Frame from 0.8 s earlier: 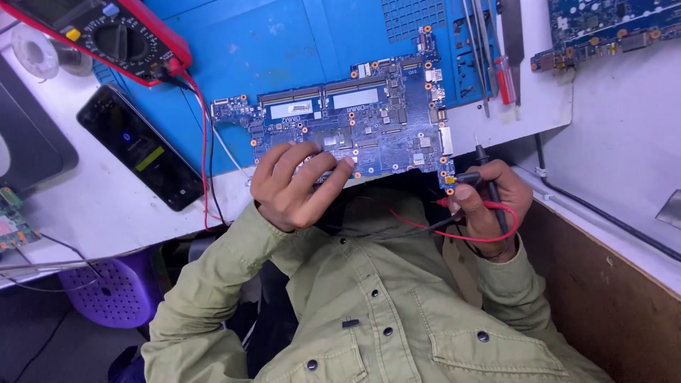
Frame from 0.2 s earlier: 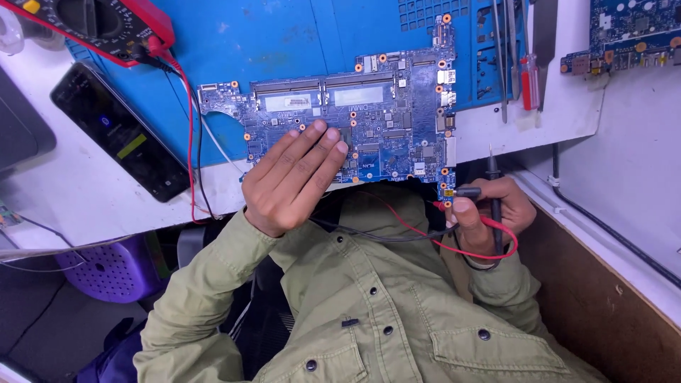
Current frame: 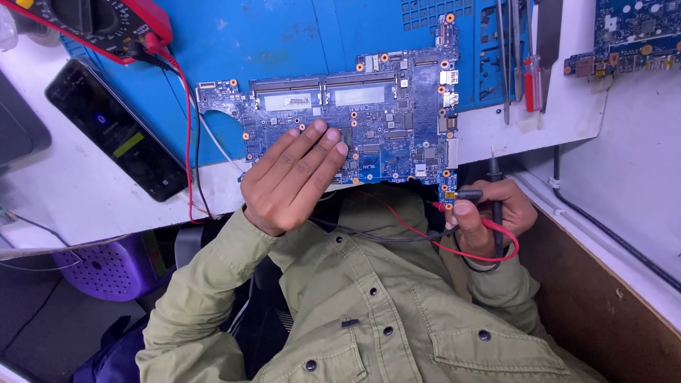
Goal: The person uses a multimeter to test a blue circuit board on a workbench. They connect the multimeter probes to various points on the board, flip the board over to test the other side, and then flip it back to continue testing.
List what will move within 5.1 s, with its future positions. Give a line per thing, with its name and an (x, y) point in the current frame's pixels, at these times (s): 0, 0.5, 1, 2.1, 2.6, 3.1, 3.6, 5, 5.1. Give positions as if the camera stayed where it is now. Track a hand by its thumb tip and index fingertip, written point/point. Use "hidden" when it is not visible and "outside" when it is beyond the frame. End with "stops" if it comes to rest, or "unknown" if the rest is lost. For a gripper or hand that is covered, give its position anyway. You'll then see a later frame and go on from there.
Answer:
blue laptop motherboard: (349, 119) (350, 116) (350, 113) (355, 64) (346, 70) (343, 69) (343, 68) (343, 74) (343, 74)
multimeter probes with red and black leads: (496, 198) (492, 198) (493, 198) (524, 187) hidden hidden hidden hidden hidden
left hand: (332, 165)/(352, 148) (331, 160)/(351, 150) (332, 157)/(349, 148) (353, 131)/(356, 102) (347, 132)/(349, 108) (347, 130)/(347, 109) (345, 130)/(346, 107) (349, 133)/(344, 113) (349, 133)/(344, 112)
right hand: (459, 197)/(463, 203) (456, 195)/(458, 186) (472, 189)/(467, 183) (498, 167)/(519, 167) (484, 149)/(478, 122) (485, 149)/(484, 122) (482, 143)/(482, 114) (476, 150)/(477, 122) (476, 151)/(477, 123)

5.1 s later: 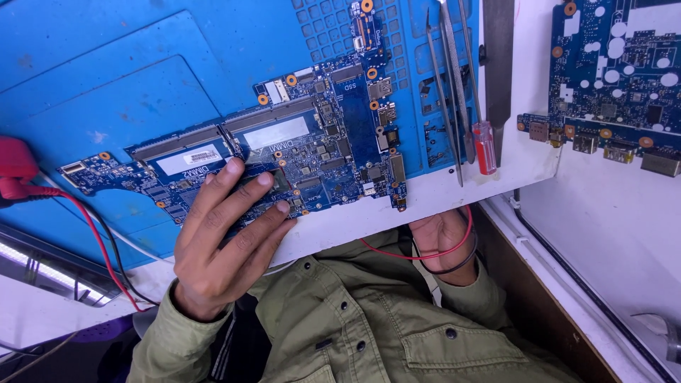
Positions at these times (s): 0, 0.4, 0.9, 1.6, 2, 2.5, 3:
left hand: (292, 225)/(281, 205) (290, 224)/(281, 206) (291, 225)/(282, 205) (289, 224)/(282, 205) (291, 224)/(282, 204) (294, 225)/(285, 206) (290, 230)/(284, 219)
right hand: (435, 194)/(434, 149) (437, 192)/(434, 150) (437, 193)/(433, 151) (438, 192)/(434, 149) (439, 191)/(433, 150) (435, 193)/(429, 164) (373, 230)/(379, 198)

